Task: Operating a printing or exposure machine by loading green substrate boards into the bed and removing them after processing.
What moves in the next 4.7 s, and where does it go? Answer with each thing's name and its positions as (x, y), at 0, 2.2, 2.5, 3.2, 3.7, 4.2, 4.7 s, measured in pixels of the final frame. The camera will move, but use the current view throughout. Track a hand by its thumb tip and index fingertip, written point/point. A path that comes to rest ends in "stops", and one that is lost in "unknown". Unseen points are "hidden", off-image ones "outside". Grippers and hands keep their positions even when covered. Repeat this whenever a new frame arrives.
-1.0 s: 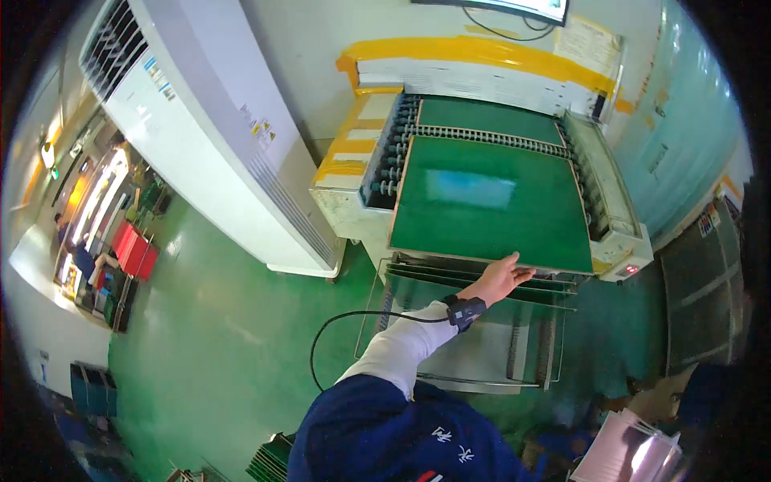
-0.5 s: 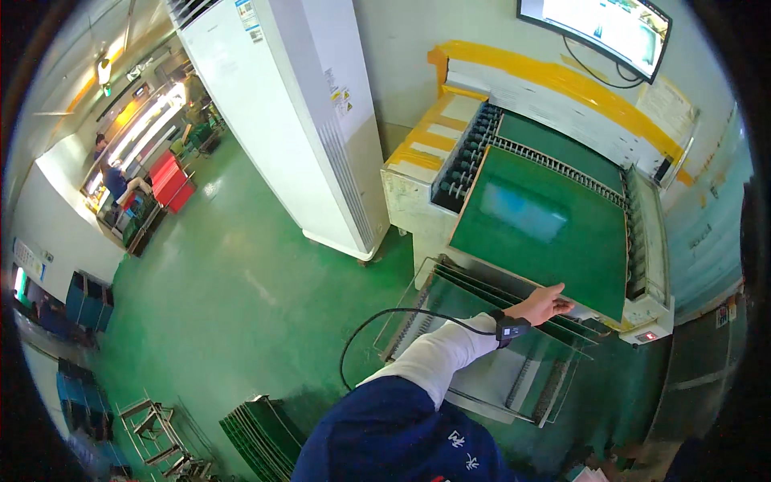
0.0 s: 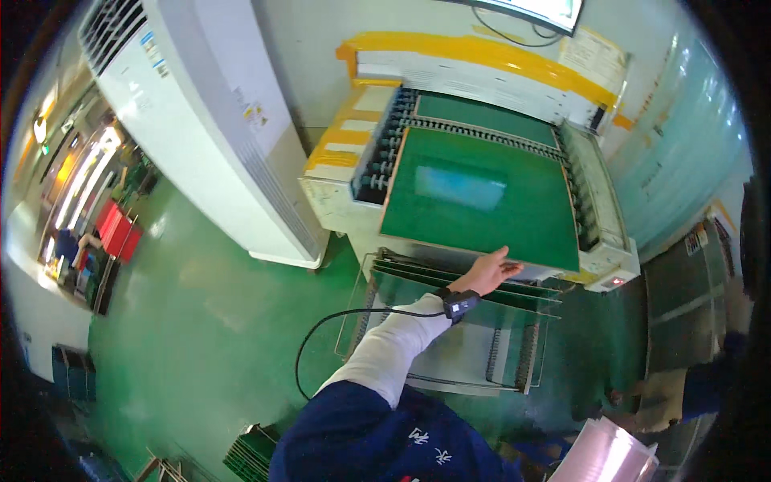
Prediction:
green substrate board: (482, 195) (589, 256) stops
green substrate board: (464, 316) (487, 323) (481, 320) (485, 324) (485, 325) (483, 322) (487, 319)
left hand: (505, 247)/(510, 253) (461, 297)/(460, 289) (454, 297)/(454, 288) (457, 298)/(458, 290) (457, 297)/(458, 289) (455, 296)/(456, 287) (457, 286)/(458, 277)
right hand: (510, 423)/(506, 424) (476, 468)/(472, 469) (461, 473)/(456, 472) (466, 473)/(461, 473) (464, 469)/(459, 469) (462, 469)/(458, 469) (460, 464)/(455, 464)

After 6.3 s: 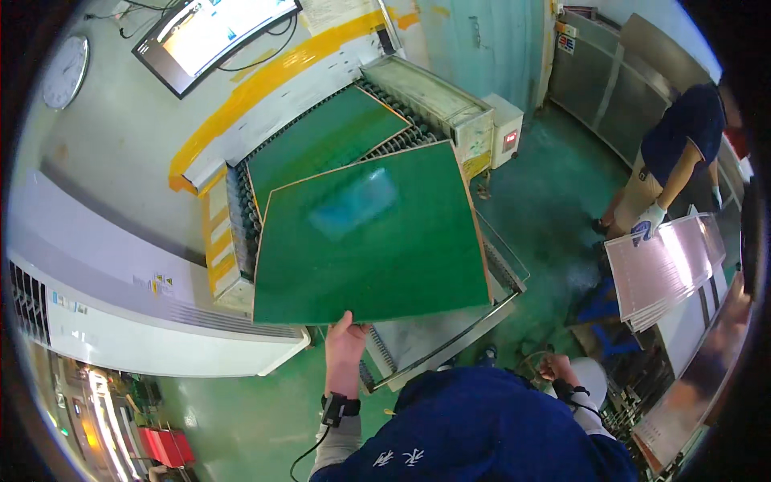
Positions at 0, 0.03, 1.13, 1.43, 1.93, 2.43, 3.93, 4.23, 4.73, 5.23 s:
green substrate board: (367, 239) (367, 240) (382, 250) (367, 245) (367, 229) (362, 224) (357, 208) (357, 205) (356, 202) (355, 199)
left hand: (347, 313)/(342, 299) (350, 313)/(345, 300) (398, 310)/(404, 302) (388, 299)/(394, 292) (389, 278)/(397, 271) (384, 270)/(391, 264) (373, 250)/(384, 246) (372, 247)/(383, 242) (371, 245)/(382, 240) (369, 241)/(379, 237)

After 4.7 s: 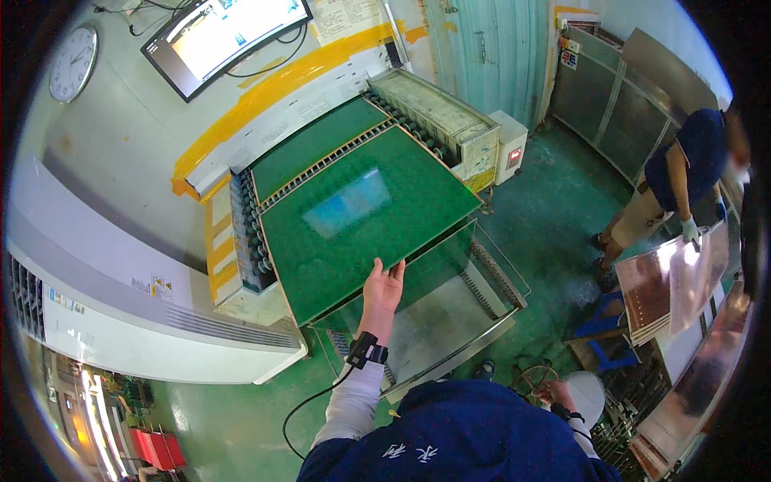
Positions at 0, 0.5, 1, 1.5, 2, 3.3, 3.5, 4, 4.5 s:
green substrate board: (364, 217) (362, 213) (360, 208) (378, 191) stops
left hand: (375, 259)/(386, 255) (373, 255)/(383, 251) (370, 250)/(379, 245) (374, 250)/(384, 249) (394, 283)/(389, 271) (386, 283)/(381, 277) stops
right hand: (550, 382)/(543, 383) (547, 382)/(542, 386) (548, 382)/(543, 385) (548, 381)/(544, 384) (543, 391)/(543, 389) (534, 390)/(530, 393) stops

